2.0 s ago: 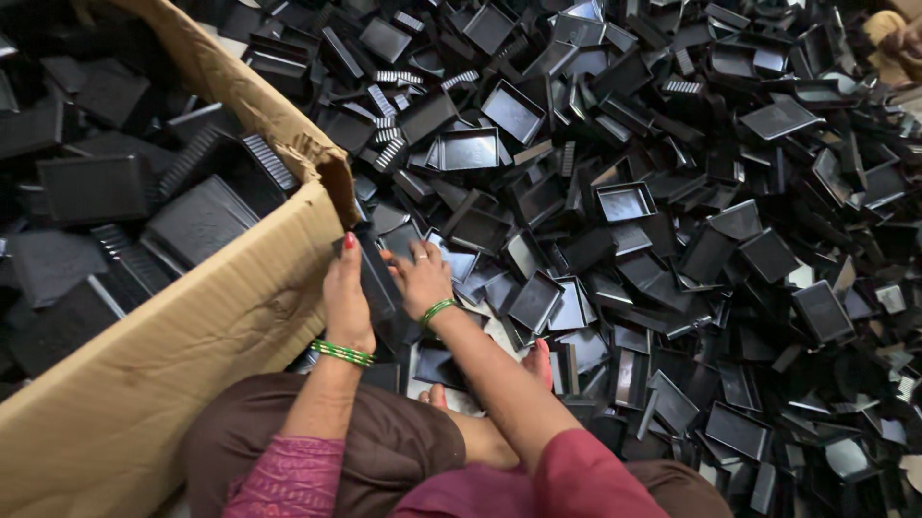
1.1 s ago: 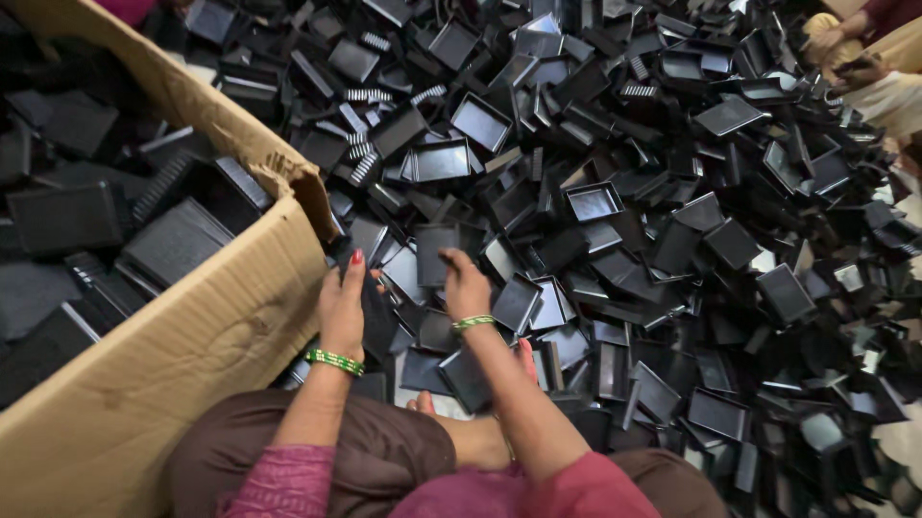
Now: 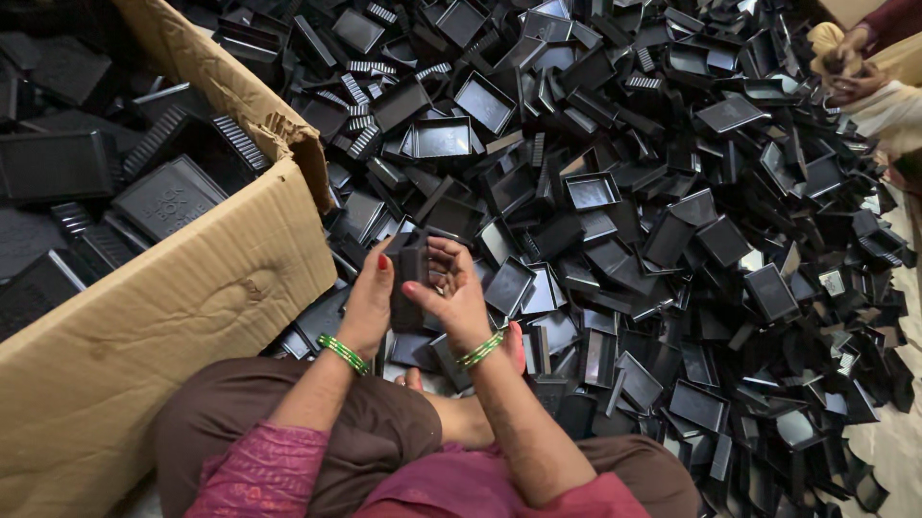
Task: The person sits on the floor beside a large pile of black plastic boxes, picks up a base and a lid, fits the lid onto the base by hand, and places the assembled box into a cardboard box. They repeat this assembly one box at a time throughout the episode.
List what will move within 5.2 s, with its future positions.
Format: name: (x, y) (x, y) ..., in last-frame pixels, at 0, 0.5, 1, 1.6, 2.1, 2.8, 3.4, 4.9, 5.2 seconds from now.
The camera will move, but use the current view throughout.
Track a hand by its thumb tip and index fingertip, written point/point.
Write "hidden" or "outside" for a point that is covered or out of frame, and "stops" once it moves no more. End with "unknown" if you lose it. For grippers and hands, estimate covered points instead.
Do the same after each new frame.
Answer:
black plastic box half: (395, 281) (390, 283) (426, 299) (368, 248) hidden hidden hidden hidden hidden
black plastic box lid: (413, 276) (407, 285) (433, 292) (376, 237) hidden hidden hidden hidden hidden
black plastic box half: hidden hidden hidden hidden hidden hidden (375, 272) (400, 280) (388, 283)
black plastic box lid: hidden hidden hidden hidden (388, 263) (401, 278) (401, 271) (421, 282) (409, 287)
left hand: (379, 260)/(399, 241) (373, 264)/(399, 247) (414, 287)/(413, 282) (363, 296)/(333, 277) unknown
right hand: (410, 289)/(430, 240) (392, 309)/(417, 239) (432, 270)/(456, 253) (464, 276)/(463, 264) (412, 343)/(427, 303) (417, 268)/(421, 253) (395, 287)/(406, 265) (418, 283)/(439, 241) (391, 300)/(423, 250)

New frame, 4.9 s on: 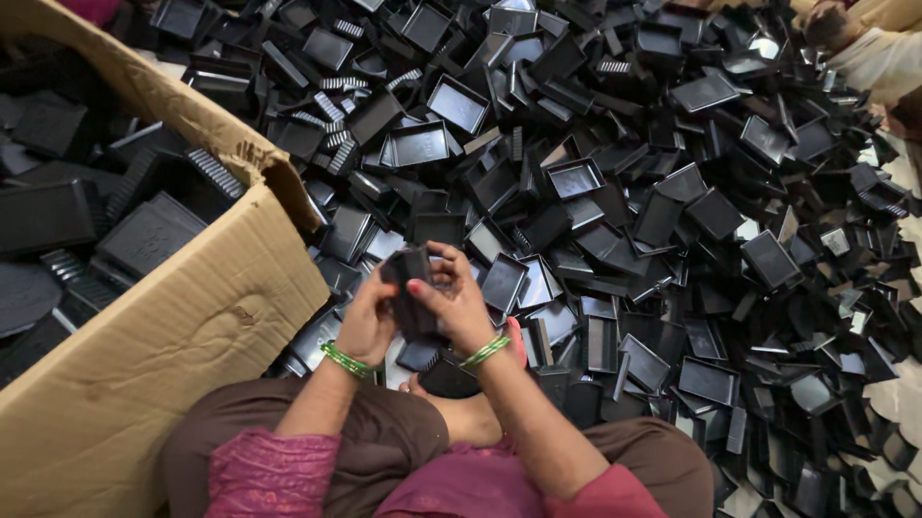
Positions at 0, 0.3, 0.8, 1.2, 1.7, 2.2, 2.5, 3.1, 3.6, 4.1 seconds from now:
black plastic box half: (395, 288) (382, 292) (387, 303) (368, 300) (369, 296) (393, 297) (393, 292) (387, 301) (370, 297) (378, 298)
black plastic box lid: (415, 288) (403, 294) (404, 303) (387, 300) (388, 299) (409, 294) (410, 294) (406, 302) (413, 300) (408, 309)
left hand: (391, 284)/(414, 258) (352, 268)/(409, 261) (357, 270)/(412, 276) (340, 274)/(388, 288) (341, 279)/(389, 281) (365, 283)/(399, 262) (366, 285)/(389, 259) (353, 285)/(399, 262) (322, 276)/(385, 256) (344, 286)/(387, 260)
right hand: (411, 288)/(428, 245) (385, 308)/(413, 256) (387, 317)/(399, 262) (370, 319)/(383, 268) (370, 318)/(392, 269) (391, 315)/(416, 253) (392, 320)/(417, 258) (390, 330)/(411, 264) (398, 335)/(420, 264) (390, 342)/(423, 267)

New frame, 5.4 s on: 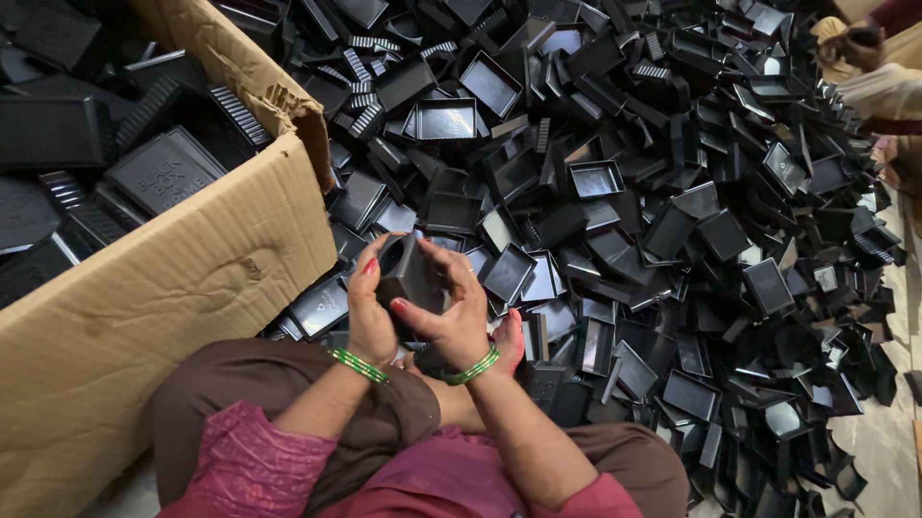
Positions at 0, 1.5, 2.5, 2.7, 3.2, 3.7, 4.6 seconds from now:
black plastic box half: (389, 268) (385, 266) (370, 274) (379, 272) (296, 301) (320, 299) (320, 299)
black plastic box lid: (413, 279) (412, 282) (404, 305) (444, 290) (502, 282) (528, 290) (446, 295)
left hand: (369, 262)/(399, 238) (362, 261)/(395, 237) (351, 257)/(376, 228) (344, 241)/(382, 222) (383, 276)/(345, 254) (429, 260)/(407, 234) (423, 277)/(430, 259)
right hand: (397, 307)/(422, 243) (382, 315)/(427, 242) (393, 355)/(412, 276) (434, 328)/(448, 253) (486, 281)/(520, 251) (509, 290)/(544, 258) (442, 303)/(446, 256)

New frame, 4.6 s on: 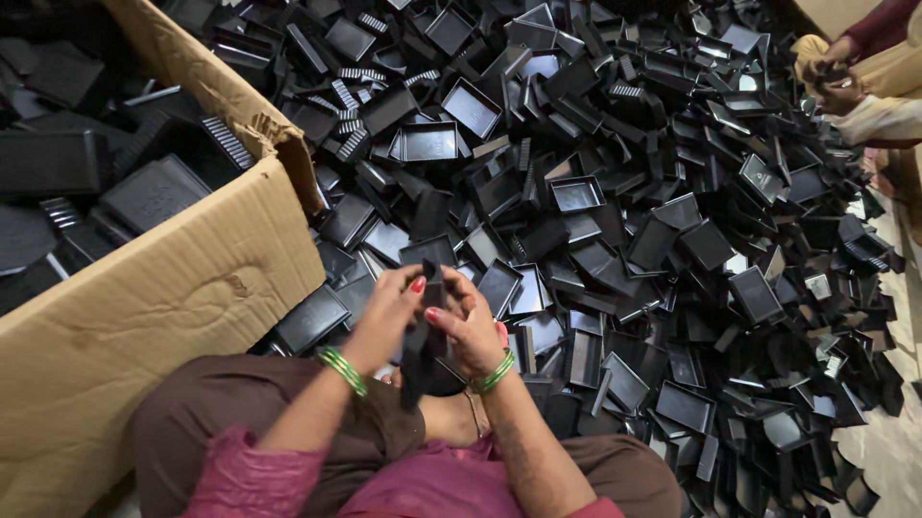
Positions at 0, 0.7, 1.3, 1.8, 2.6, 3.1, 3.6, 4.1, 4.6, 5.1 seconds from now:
black plastic box lid: (434, 309) (509, 293) (512, 296) (473, 300) (446, 305) (444, 303) (455, 284) (425, 310) hidden hidden
black plastic box half: hidden hidden hidden (421, 307) (429, 302) (437, 309) (452, 291) (420, 313) hidden hidden
left hand: (411, 292)/(419, 276) (424, 355)/(401, 326) (404, 369)/(376, 327) (426, 310)/(405, 300) (412, 265)/(423, 256) (419, 274)/(430, 262) (459, 272)/(445, 267) (403, 289)/(405, 294) (273, 245)/(256, 240) (417, 301)/(379, 261)
right hand: (429, 317)/(433, 272) (506, 284)/(517, 268) (510, 287)/(515, 275) (471, 291)/(474, 277) (449, 292)/(453, 277) (446, 294)/(448, 278) (476, 262)/(458, 266) (449, 301)/(447, 295) (420, 378)/(441, 333) (427, 379)/(437, 337)

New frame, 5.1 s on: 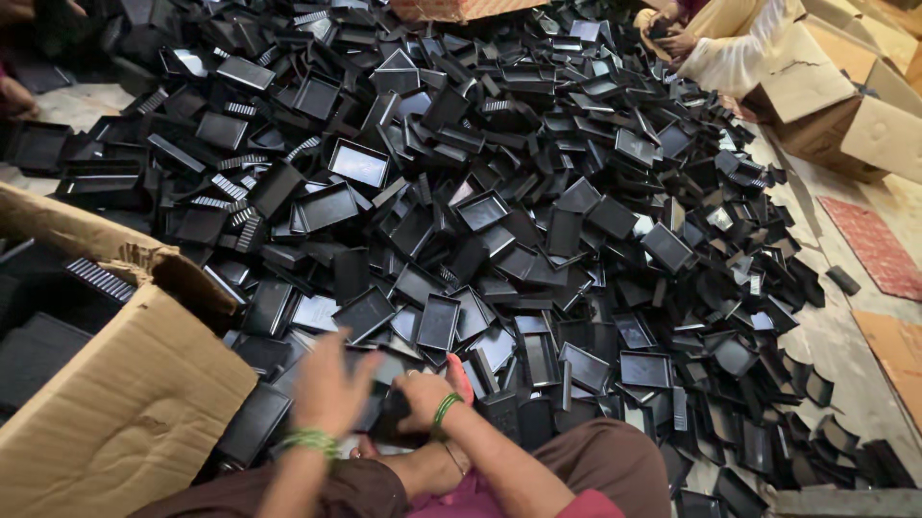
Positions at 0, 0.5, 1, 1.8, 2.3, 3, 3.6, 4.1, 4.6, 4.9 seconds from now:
ribbed black plastic box half: (395, 417) (369, 378) (379, 358) (338, 350) (346, 357) (374, 356) (367, 364) (366, 365) (357, 349) (372, 361)
black plastic box lid: hidden hidden hidden (390, 353) (399, 324) (391, 348) (372, 347) (372, 354) (359, 340) (380, 354)
left hand: (357, 361)/(308, 335) (357, 357)/(326, 346) (359, 333)/(336, 311) (306, 322)/(314, 320) (327, 314)/(342, 319) (365, 319)/(361, 307) (346, 324)/(356, 310) (341, 334)/(349, 320) (353, 344)/(341, 326) (348, 339)/(340, 320)
right hand: (398, 430)/(396, 385) (361, 371)/(367, 346) (381, 339)/(375, 317) (391, 391)/(394, 359) (418, 312)/(406, 310) (390, 323)/(385, 308) (366, 340)/(365, 309) (364, 344)/(361, 313) (365, 344)/(358, 320) (382, 331)/(383, 304)

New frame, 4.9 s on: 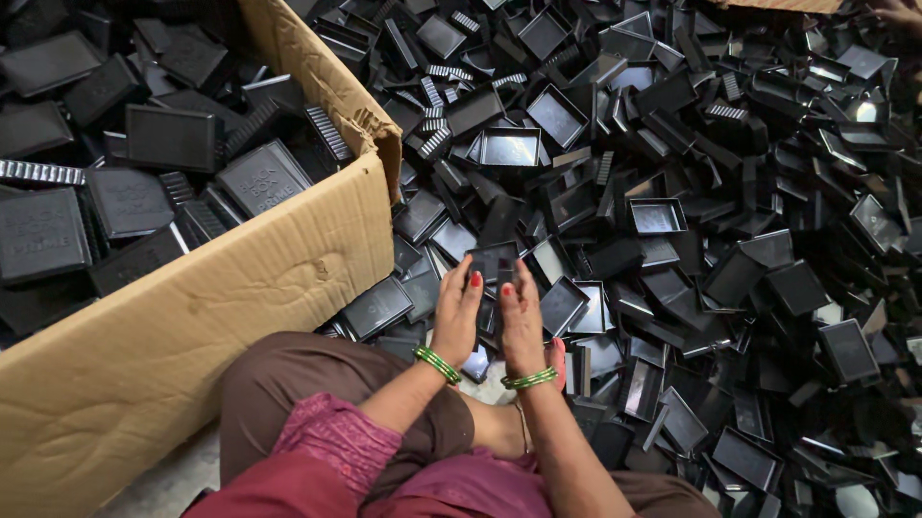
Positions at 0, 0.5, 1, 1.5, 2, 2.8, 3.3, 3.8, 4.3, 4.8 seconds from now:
ribbed black plastic box half: (484, 309) (483, 309) (497, 316) (501, 317) (137, 156) hidden hidden hidden hidden hidden
black plastic box lid: (493, 307) (490, 299) (504, 313) (506, 308) (141, 145) hidden hidden hidden hidden hidden
black plastic box lid: (474, 363) hidden hidden hidden (458, 347) (464, 339) (561, 309) (527, 322) stops
black plastic box half: hidden hidden hidden hidden (471, 304) (473, 302) (510, 300) (512, 309) stops
left hand: (475, 279)/(471, 259) (472, 283)/(470, 256) (495, 285)/(499, 266) (504, 306)/(487, 307) (120, 197)/(112, 192) (463, 307)/(466, 277) (509, 306)/(496, 247) (525, 302)/(509, 263) (528, 302)/(513, 260) (522, 293)/(513, 256)
right hand: (506, 287)/(513, 262) (484, 300)/(502, 268) (528, 289)/(507, 281) (533, 293)/(518, 297) (451, 365)/(456, 339) (467, 358)/(472, 346) (584, 293)/(563, 286) (553, 289)/(522, 287) (546, 290)/(536, 269) (536, 316)/(543, 278)

